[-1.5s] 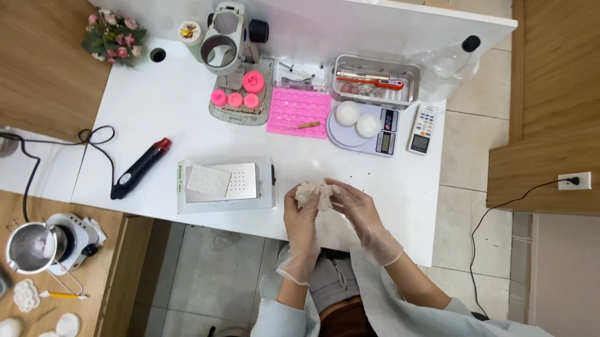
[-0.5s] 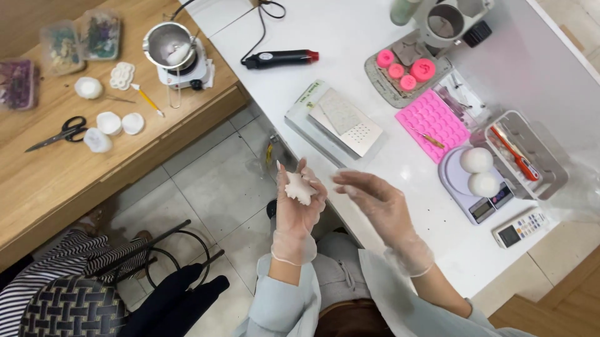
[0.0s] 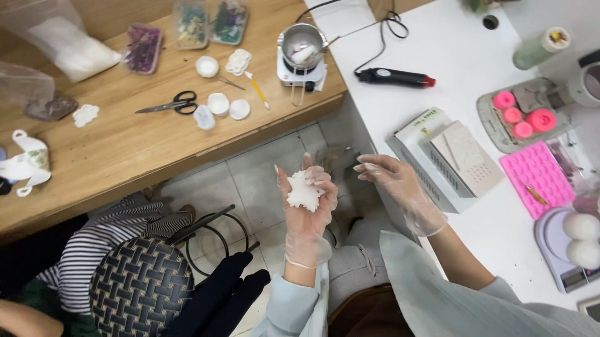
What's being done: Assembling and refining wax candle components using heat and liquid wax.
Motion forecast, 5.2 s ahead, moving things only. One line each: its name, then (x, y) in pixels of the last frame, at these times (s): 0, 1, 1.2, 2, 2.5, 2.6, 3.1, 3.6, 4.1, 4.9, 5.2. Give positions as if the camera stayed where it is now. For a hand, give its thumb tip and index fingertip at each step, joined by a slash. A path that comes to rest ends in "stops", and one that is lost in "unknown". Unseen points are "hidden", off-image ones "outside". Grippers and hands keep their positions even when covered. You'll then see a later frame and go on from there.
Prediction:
white flower-shaped wax candle: (304, 191) (228, 89) (245, 70) (273, 49) (280, 47) (280, 48) (287, 51) (262, 67) (257, 77) (260, 73) (271, 55)
yellow sculpting tool with white tips: (258, 90) (258, 79) (272, 56) (309, 48) (313, 50) (313, 51) (317, 46) (320, 36) (320, 64) (318, 43) (297, 53)
left hand: (278, 171)/(306, 159) (195, 79)/(216, 62) (216, 56)/(234, 38) (248, 31)/(266, 19) (257, 29)/(273, 25) (259, 29)/(274, 27) (268, 31)/(283, 30) (241, 48)/(257, 46) (234, 60)/(251, 57) (238, 57)/(255, 52) (252, 39)/(267, 33)
right hand: (372, 168)/(364, 159) (265, 86)/(270, 75) (276, 69)/(287, 57) (320, 74)/(310, 46) (323, 72)/(313, 46) (323, 73)/(314, 48) (325, 69)/(317, 43) (326, 47)/(321, 33) (321, 66)/(327, 70) (318, 53)/(320, 52) (304, 70)/(298, 54)

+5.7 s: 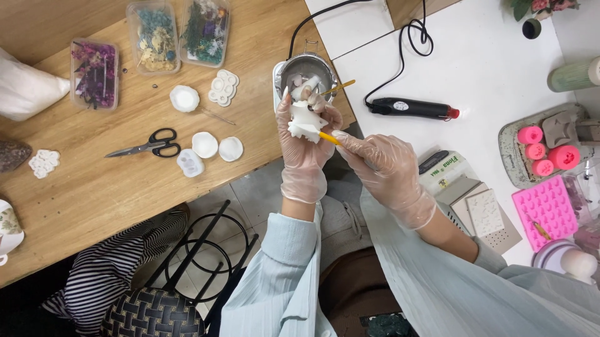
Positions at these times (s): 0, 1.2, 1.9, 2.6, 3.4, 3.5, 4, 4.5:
white flower-shaped wax candle: (306, 123) (312, 121) (315, 122) (308, 121) (306, 116) (303, 115) (246, 132) (233, 198)
yellow sculpting tool with white tips: (341, 145) (352, 142) (356, 141) (358, 136) (362, 132) (363, 132) (338, 166) (314, 160)
left hand: (283, 96)/(301, 96) (294, 89)/(314, 93) (299, 89)/(314, 96) (292, 89)/(307, 94) (297, 88)/(301, 95) (292, 86)/(299, 92) (221, 108)/(241, 105) (207, 182)/(223, 173)
right hand: (344, 152)/(341, 139) (355, 148)/(350, 131) (354, 147)/(353, 131) (357, 139)/(354, 124) (358, 134)/(359, 122) (360, 132)/(361, 119) (333, 162)/(345, 161) (317, 155)/(313, 150)

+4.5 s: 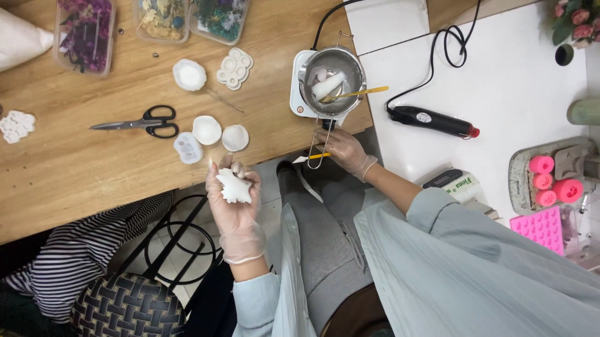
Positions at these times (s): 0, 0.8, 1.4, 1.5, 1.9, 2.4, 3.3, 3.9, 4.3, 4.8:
white flower-shaped wax candle: (234, 186) (250, 195) (255, 178) (255, 172) (268, 147) (275, 135) (298, 121) (315, 118) (329, 124) (334, 128)
yellow sculpting tool with white tips: (321, 155) (325, 157) (355, 103) (341, 85) (342, 62) (342, 58) (354, 105) (409, 172) (401, 180) (408, 177)
thin gold stirring spoon: (357, 94) (357, 94) (329, 106) (326, 102) (330, 96) (330, 93) (363, 111) stops
left hand: (208, 166)/(227, 159) (229, 174)/(247, 167) (234, 153)/(254, 148) (233, 146)/(254, 142) (249, 118)/(269, 118) (260, 105)/(280, 106) (279, 86)/(305, 88) (301, 77)/(324, 80) (315, 80)/(342, 83) (322, 94)/(346, 89)
right hand: (324, 151)/(320, 145) (329, 148)/(324, 143) (336, 108)/(337, 96) (330, 100)/(328, 91) (329, 87)/(331, 81) (328, 88)/(331, 76) (359, 109)/(354, 109) (425, 170)/(404, 181) (381, 164)/(381, 154) (392, 169)/(383, 159)

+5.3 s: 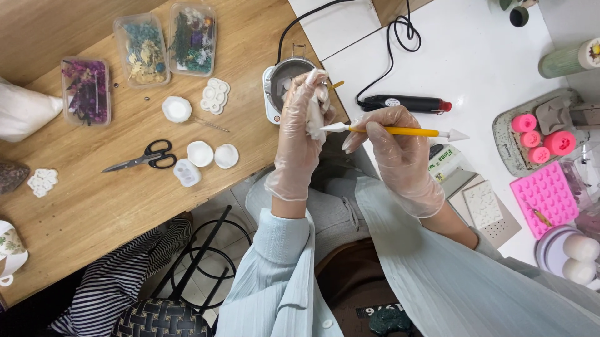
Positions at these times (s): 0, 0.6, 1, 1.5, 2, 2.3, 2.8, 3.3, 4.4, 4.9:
white flower-shaped wax candle: (316, 114) (318, 117) (319, 120) (319, 119) (321, 119) (321, 118) (326, 121) (313, 105) (308, 106) (307, 108)
yellow sculpting tool with white tips: (396, 130) (393, 129) (393, 129) (390, 128) (392, 129) (392, 128) (401, 127) (392, 120) (376, 103) (367, 104)
left hand: (305, 85)/(319, 78) (305, 83)/(322, 81) (307, 84)/(326, 81) (308, 86)/(328, 83) (306, 88)/(325, 82) (308, 88)/(326, 81) (314, 87)/(331, 79) (296, 75)/(302, 78) (297, 79)/(298, 80) (296, 82)/(297, 85)
right hand: (375, 124)/(366, 125) (370, 124)/(364, 122) (369, 124)/(364, 121) (368, 123)/(365, 121) (368, 123)/(366, 119) (369, 122)/(367, 118) (379, 121)/(377, 117) (367, 112)/(369, 112) (346, 99)/(349, 102) (337, 99)/(340, 102)

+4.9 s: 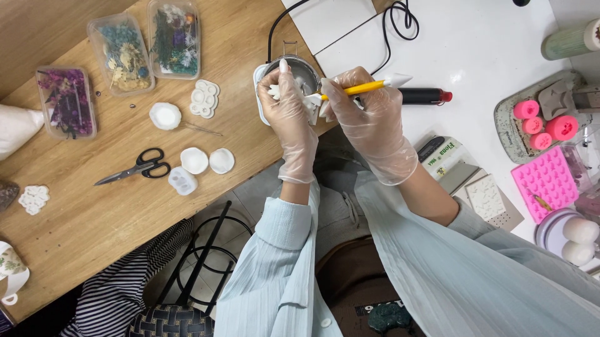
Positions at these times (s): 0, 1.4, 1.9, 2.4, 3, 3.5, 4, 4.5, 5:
white flower-shaped wax candle: (295, 97) (293, 102) (295, 102) (289, 103) (278, 95) (297, 93) (301, 86) (301, 87) (294, 90)
yellow sculpting tool with white tips: (358, 90) (355, 90) (355, 98) (357, 88) (364, 83) (387, 105) (391, 100) (384, 106) (370, 120)
left hand: (281, 70)/(283, 73) (280, 75)/(281, 80) (278, 78)/(281, 79) (272, 71)/(283, 72) (258, 63)/(273, 63) (284, 51)/(303, 46) (282, 52)/(291, 48) (282, 54)/(283, 55) (275, 57)/(278, 59)
right hand: (326, 87)/(329, 90) (326, 91)/(332, 100) (323, 99)/(327, 98) (333, 84)/(333, 85) (344, 79)/(342, 77) (364, 98)/(359, 98) (361, 91)/(362, 94) (346, 98)/(351, 99) (333, 105)/(341, 108)

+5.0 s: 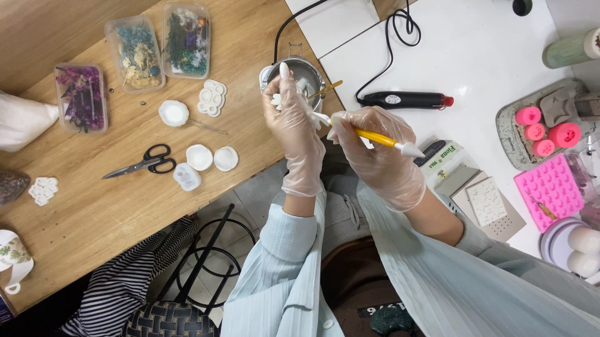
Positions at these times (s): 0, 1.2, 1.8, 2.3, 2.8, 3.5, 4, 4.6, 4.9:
white flower-shaped wax candle: (300, 107) (311, 113) (317, 115) (314, 115) (323, 108) (331, 99) (341, 91) (334, 92) (313, 100)
yellow sculpting tool with white tips: (370, 135) (404, 119) (400, 122) (403, 115) (389, 118) (384, 100) (383, 104) (387, 123) (353, 151)
left hand: (283, 76)/(286, 78) (292, 72)/(311, 69) (301, 74)/(323, 74) (283, 78)/(325, 80) (267, 93)/(314, 80) (256, 110)/(307, 81) (275, 116)/(312, 85) (306, 118)/(318, 90) (290, 117)/(307, 89)
right hand: (336, 120)/(343, 123) (371, 112)/(371, 113) (375, 115)/(371, 118) (382, 108)/(375, 105) (351, 126)/(360, 90) (360, 97)/(361, 78) (368, 96)/(350, 89) (352, 109)/(365, 86) (328, 136)/(332, 122)

